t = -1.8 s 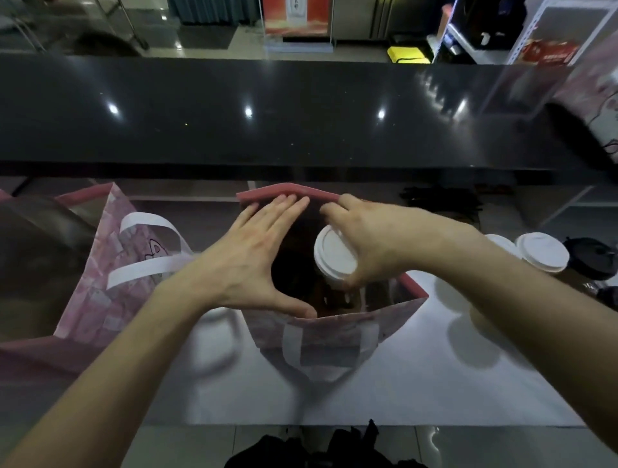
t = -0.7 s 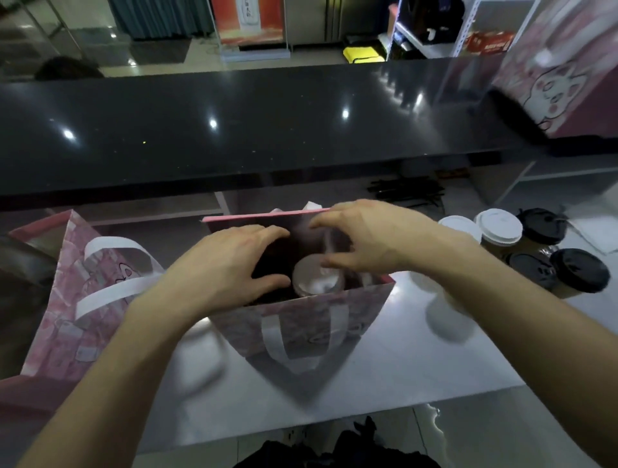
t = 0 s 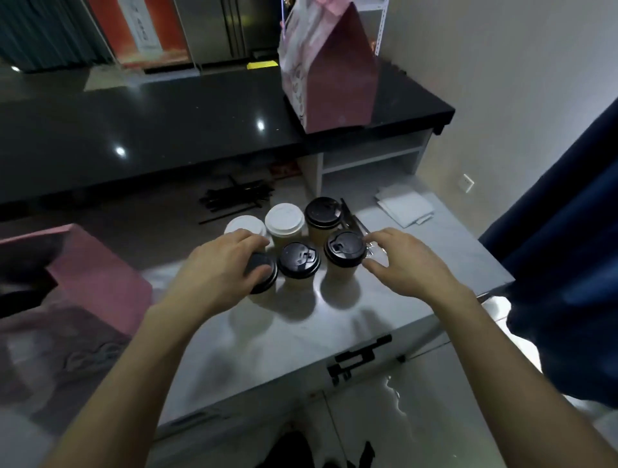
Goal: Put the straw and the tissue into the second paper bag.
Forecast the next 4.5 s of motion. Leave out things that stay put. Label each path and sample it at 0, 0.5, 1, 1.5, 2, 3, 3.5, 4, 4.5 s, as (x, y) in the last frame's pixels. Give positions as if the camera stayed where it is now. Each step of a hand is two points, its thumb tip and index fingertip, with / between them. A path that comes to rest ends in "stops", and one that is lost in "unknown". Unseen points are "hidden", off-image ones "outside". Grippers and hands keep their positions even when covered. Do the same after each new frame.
bunch of wrapped black straws: (355, 224) (367, 227) (353, 223) (378, 200) (378, 203) (370, 177) (385, 169) (360, 170) (366, 179)
white paper tissues: (405, 205) (405, 205) (405, 205) (405, 205) (398, 202) (392, 195) (406, 188) (392, 185) (375, 178)
left hand: (272, 260)/(271, 235) (333, 211)/(327, 197) (337, 210)/(326, 197) (377, 192)/(381, 206) (382, 193)/(381, 204) (380, 186)/(378, 192) (401, 180)/(393, 177) (382, 174)/(370, 172) (360, 178)/(369, 176)
right hand: (364, 260)/(366, 240) (387, 250)/(392, 252) (361, 236)/(364, 236) (384, 216)/(391, 222) (405, 216)/(405, 217) (406, 210)/(403, 212) (417, 177)/(418, 180) (404, 187)/(403, 186) (384, 183)/(380, 188)

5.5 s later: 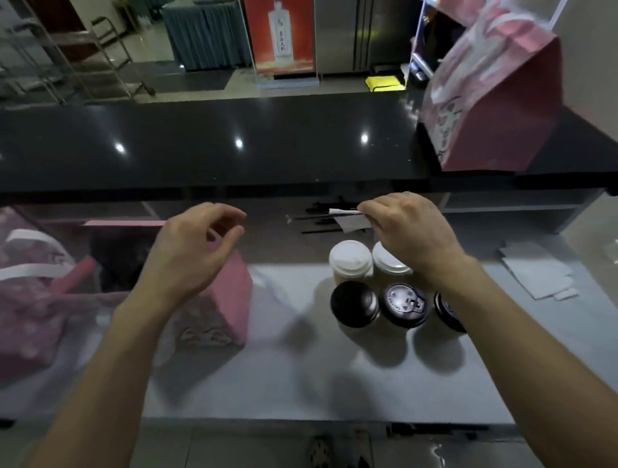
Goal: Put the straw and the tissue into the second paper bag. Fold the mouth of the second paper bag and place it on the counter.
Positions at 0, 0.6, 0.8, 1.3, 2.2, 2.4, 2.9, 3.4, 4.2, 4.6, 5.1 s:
pink cat-print bag with white handles: (169, 294) (169, 294) (169, 294) (218, 310) (215, 297) (214, 284) (210, 282) (210, 285) (198, 284) (198, 289) (190, 293)
bunch of wrapped black straws: (338, 213) (163, 201) (118, 199) (128, 297) hidden hidden hidden hidden hidden hidden hidden
white paper tissues: (351, 221) (162, 226) (110, 238) (132, 303) hidden hidden hidden hidden hidden hidden hidden
left hand: (239, 229)/(244, 215) (114, 259)/(116, 245) (103, 288)/(110, 225) (91, 319)/(97, 220) (94, 315)/(103, 259) (96, 294)/(113, 257) (104, 269)/(115, 240) (122, 262)/(117, 241) (125, 253)/(106, 246) (133, 256)/(133, 250) (153, 265)/(153, 259)
right hand: (381, 213)/(366, 206) (196, 207)/(186, 193) (145, 218)/(127, 204) (162, 288)/(145, 290) (193, 307)/(221, 274) (193, 291)/(213, 260) (192, 267)/(226, 239) (214, 262)/(220, 235) (200, 253)/(219, 247) (214, 258)/(215, 254) (182, 265)/(197, 259)

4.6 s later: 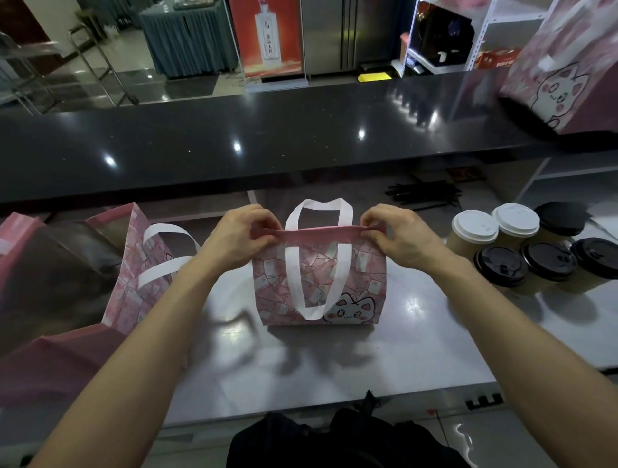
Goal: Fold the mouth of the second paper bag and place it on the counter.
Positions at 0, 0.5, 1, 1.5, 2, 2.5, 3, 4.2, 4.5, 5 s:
pink cat-print bag with white handles: (320, 274) (318, 277) (318, 274) (320, 277) (324, 276) (332, 273) (329, 266) (482, 85) (474, 101) (481, 89)
left hand: (276, 241)/(279, 234) (306, 246)/(304, 240) (265, 243)/(268, 234) (267, 241)/(263, 228) (296, 221)/(299, 204) (326, 318)/(283, 259) (327, 348)/(290, 273) (500, 170)/(462, 73) (517, 156)/(472, 83) (532, 138)/(483, 76)
right hand: (365, 234)/(365, 230) (335, 244)/(344, 238) (368, 237)/(367, 232) (356, 245)/(357, 231) (354, 241)/(370, 247) (379, 309)/(393, 268) (346, 341)/(366, 259) (516, 161)/(561, 57) (521, 160)/(539, 86) (531, 205)/(523, 179)

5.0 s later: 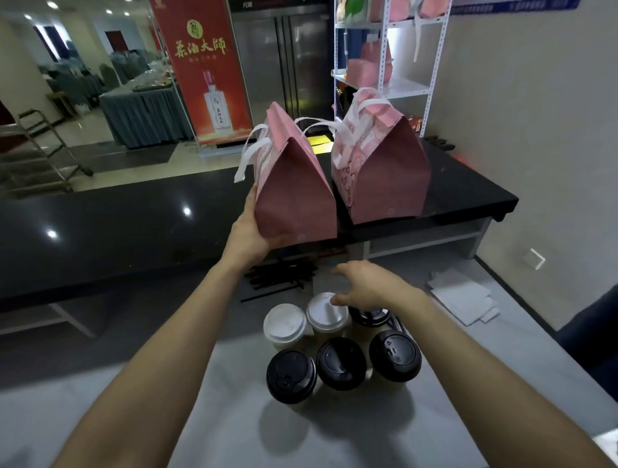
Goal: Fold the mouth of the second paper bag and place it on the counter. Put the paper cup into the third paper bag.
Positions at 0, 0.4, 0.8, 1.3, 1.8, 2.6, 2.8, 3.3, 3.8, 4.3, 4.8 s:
pink cat-print bag with white handles: (293, 181) (308, 173) stops
pink cat-print bag with white handles: outside outside outside outside outside outside outside outside outside (137, 375) (188, 360)
left hand: (303, 238)/(259, 180) (319, 227)/(278, 173) (311, 232)/(267, 178) (187, 348)/(178, 310) outside/(1, 408) outside outside outside outside (2, 375)/(14, 343) (90, 361)/(92, 340)
right hand: (331, 299)/(335, 267) (334, 291)/(337, 262) (331, 292)/(333, 263) (255, 314)/(256, 283) (85, 411)/(104, 367) outside outside outside outside (207, 337)/(215, 338) (267, 341)/(284, 316)

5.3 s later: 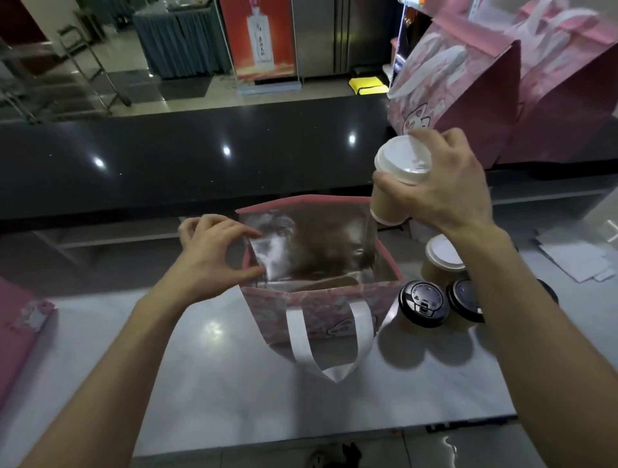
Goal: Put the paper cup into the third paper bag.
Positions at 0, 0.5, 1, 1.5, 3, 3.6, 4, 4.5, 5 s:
pink cat-print bag with white handles: (319, 280) (321, 281) (325, 281) (321, 273) (313, 278) (322, 273) (316, 270) (314, 273) outside
paper cup with white lid: (400, 178) (315, 262) (290, 296) (276, 293) (289, 275) stops
paper cup with black lid: (422, 306) (422, 306) hidden hidden (431, 256) (337, 237) (320, 268) (318, 283) (330, 269)
left hand: (264, 270)/(258, 235) (275, 317)/(261, 217) (276, 323)/(262, 219) (275, 318)/(259, 220) (353, 258)/(350, 228) (309, 277)/(302, 210) (315, 297)/(299, 211) (317, 296)/(300, 212) (324, 260)/(323, 218)
right hand: (376, 172)/(409, 134) (301, 281)/(303, 231) (295, 312)/(277, 273) (287, 312)/(256, 271) (412, 263)/(420, 229) (332, 256)/(323, 212) (328, 283)/(302, 239) (322, 295)/(305, 255) (339, 245)/(332, 216)

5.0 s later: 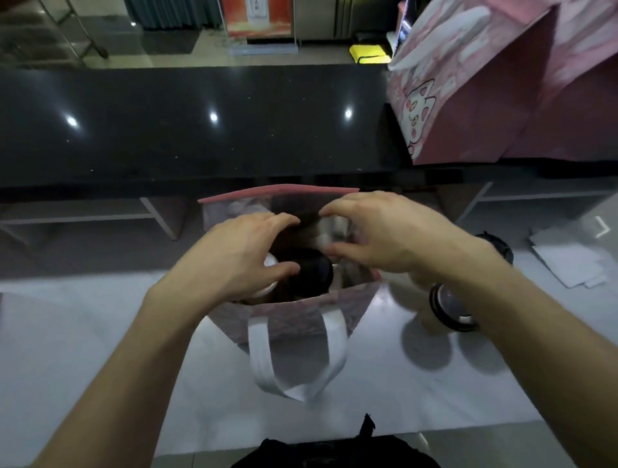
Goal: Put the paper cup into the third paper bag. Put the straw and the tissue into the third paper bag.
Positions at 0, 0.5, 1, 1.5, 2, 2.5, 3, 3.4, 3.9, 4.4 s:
bunch of wrapped black straws: hidden (540, 266) (508, 264) (566, 250) (544, 246) (529, 250) (548, 245) (546, 241) (580, 237) (566, 229)
single wrapped black straw: hidden hidden (596, 262) outside outside stops
white paper tissue: (568, 256) (568, 256) (568, 256) (568, 256) (568, 256) (568, 256) (568, 256) (549, 245) (575, 241) (571, 231)
left hand: (302, 263)/(304, 212) (476, 241)/(465, 197) (546, 260)/(527, 237) (573, 244)/(563, 252) (540, 234)/(540, 242) (524, 237)/(528, 247) (548, 236)/(539, 238) (548, 229)/(534, 236) (586, 237)/(567, 236) (579, 226)/(548, 224)
right hand: (319, 249)/(314, 212) (559, 222)/(551, 216) (518, 283)/(520, 279) (562, 265)/(563, 264) (534, 289)/(542, 291) (533, 273)/(539, 280) (553, 255)/(549, 265) (556, 255)/(552, 256) (592, 230)/(583, 236) (553, 271)/(547, 269)

